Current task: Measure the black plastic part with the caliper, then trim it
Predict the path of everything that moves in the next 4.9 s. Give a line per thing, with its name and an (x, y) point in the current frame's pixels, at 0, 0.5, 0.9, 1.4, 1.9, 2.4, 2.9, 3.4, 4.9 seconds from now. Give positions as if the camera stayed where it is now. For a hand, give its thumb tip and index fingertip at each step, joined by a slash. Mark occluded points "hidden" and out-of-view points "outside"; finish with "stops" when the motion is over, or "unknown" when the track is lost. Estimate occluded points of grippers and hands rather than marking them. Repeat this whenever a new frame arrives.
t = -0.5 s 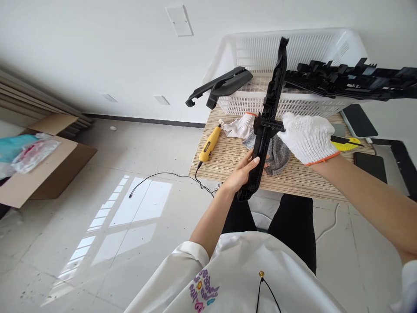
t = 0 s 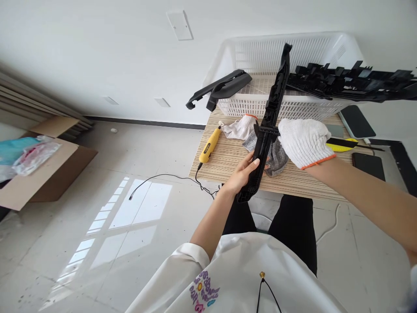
long black plastic part: (269, 124) (264, 126) (268, 126) (267, 128) (266, 126) (264, 123) (264, 119) (256, 117) (258, 109)
black caliper: (277, 131) (279, 132) (275, 130) (273, 134) (276, 141) (273, 137) (268, 137) (269, 137) (278, 134)
left hand: (259, 159)/(263, 148) (255, 158)/(260, 150) (258, 160)/(262, 149) (258, 160)/(261, 151) (258, 162)/(252, 145) (258, 150)/(255, 149) (271, 143)/(253, 130) (268, 141)/(252, 130) (266, 142)/(253, 134)
right hand: (285, 135)/(288, 136) (282, 135)/(290, 132) (280, 134)/(284, 127) (280, 136)/(279, 126) (280, 144)/(283, 138) (278, 140)/(285, 140) (279, 137)/(283, 143) (274, 138)/(278, 143) (281, 134)/(290, 124)

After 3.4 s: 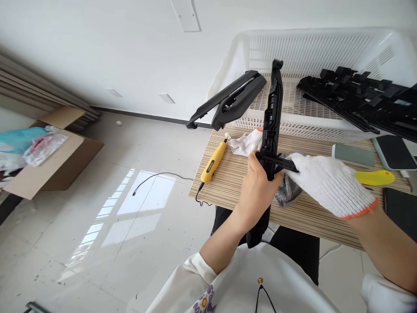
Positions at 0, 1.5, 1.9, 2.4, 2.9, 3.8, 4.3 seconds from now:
long black plastic part: (270, 139) (273, 126) (287, 128) (286, 130) (284, 132) (282, 133) (271, 142)
black caliper: (284, 163) (295, 161) hidden hidden hidden (299, 142) (290, 144)
left hand: (283, 171)/(265, 155) (280, 168)/(265, 157) (282, 168)/(269, 157) (282, 164)/(270, 155) (285, 162)/(275, 153) (278, 194)/(274, 181) (273, 183)/(268, 178)
right hand: (291, 168)/(294, 170) (299, 162)/(312, 149) unknown

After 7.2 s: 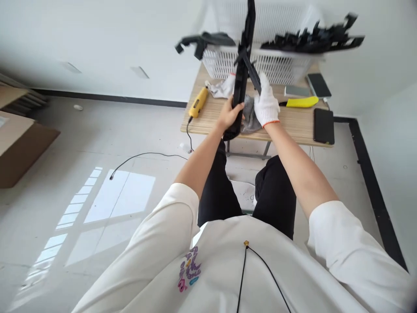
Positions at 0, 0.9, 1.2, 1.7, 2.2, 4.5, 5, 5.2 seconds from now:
long black plastic part: (242, 68) (254, 75) (253, 65) (251, 87) (245, 88) (242, 103) (245, 99) (244, 88)
black caliper: (252, 71) (245, 81) (245, 76) (247, 90) (243, 93) (237, 112) (238, 107) (241, 94)
green folding stool: (247, 213) (247, 213) (247, 213) (247, 213) (247, 213) hidden (254, 179) (254, 179)
left hand: (245, 100)/(241, 99) (243, 108)/(244, 109) (250, 114)/(247, 110) (229, 167)/(223, 169) (208, 207)/(206, 219) unknown
right hand: (257, 94)/(260, 76) (237, 99)/(239, 101) (242, 98)/(245, 101) (247, 113)/(250, 110) (247, 114)/(248, 112) (246, 120)/(248, 122) (247, 117)/(247, 117) (244, 107)/(245, 111)

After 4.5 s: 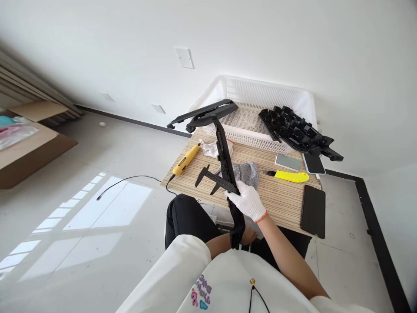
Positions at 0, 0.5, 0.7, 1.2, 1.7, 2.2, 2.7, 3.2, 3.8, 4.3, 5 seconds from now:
long black plastic part: (227, 172) (229, 172) (227, 165) (228, 170) (238, 171) (229, 176) (231, 176) (242, 182) stops
black caliper: (220, 181) (221, 178) (222, 172) (245, 178) (254, 169) (247, 170) (247, 171) (256, 177) stops
right hand: (226, 193)/(230, 191) (227, 192)/(229, 188) (222, 187)/(225, 186) (244, 196)/(254, 183) (265, 183)/(272, 162) (258, 181)/(268, 173) (253, 183)/(266, 171) (268, 185)/(272, 170) (264, 186)/(276, 179) stops

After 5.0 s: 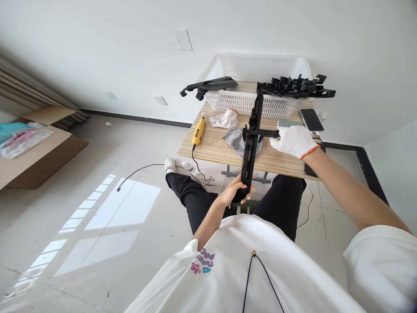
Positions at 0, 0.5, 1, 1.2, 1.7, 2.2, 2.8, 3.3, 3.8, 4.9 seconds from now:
long black plastic part: (252, 136) (250, 135) (245, 122) (249, 125) (254, 136) (252, 137) (272, 143) (262, 147) (258, 138) (239, 142)
black caliper: (263, 133) (264, 127) (265, 114) (269, 116) (270, 125) (276, 119) (285, 126) (276, 126) (273, 120) (255, 125)
left hand: (246, 187)/(253, 176) (245, 187)/(252, 175) (240, 193)/(250, 176) (242, 196)/(252, 178) (246, 193)/(254, 179) (247, 192)/(255, 177) (258, 201)/(264, 187) (251, 198)/(257, 187) (250, 185)/(256, 174) (233, 190)/(240, 176)
right hand: (273, 138)/(280, 135) (273, 132)/(283, 130) (273, 126)/(291, 119) (283, 126)/(297, 118) (277, 132)/(291, 130) (290, 125)/(297, 123) (293, 133)/(304, 135) (279, 133)/(297, 134) (285, 122)/(293, 124) (265, 127)/(273, 127)

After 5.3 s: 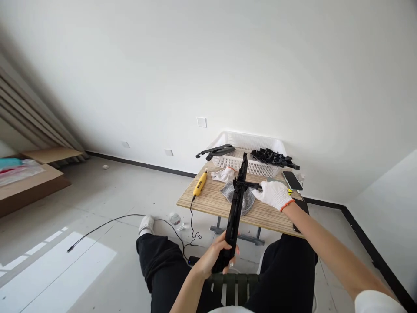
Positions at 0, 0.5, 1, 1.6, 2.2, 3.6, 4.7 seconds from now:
long black plastic part: (238, 197) (228, 200) (230, 187) (232, 175) (236, 177) (235, 179) (235, 175)
black caliper: (250, 184) (240, 185) (240, 179) (244, 189) (246, 181) (245, 186) (242, 187)
left hand: (231, 244)/(237, 230) (225, 248)/(232, 232) (230, 228)/(234, 217) (228, 222)/(233, 210) (227, 222)/(232, 213) (231, 214)/(232, 212) (229, 212)/(233, 213)
right hand: (256, 187)/(265, 187) (248, 190)/(254, 184) (247, 182)/(252, 182) (249, 194)/(256, 197) (255, 187)/(258, 192) (247, 192)/(252, 193) (245, 188)/(254, 186)

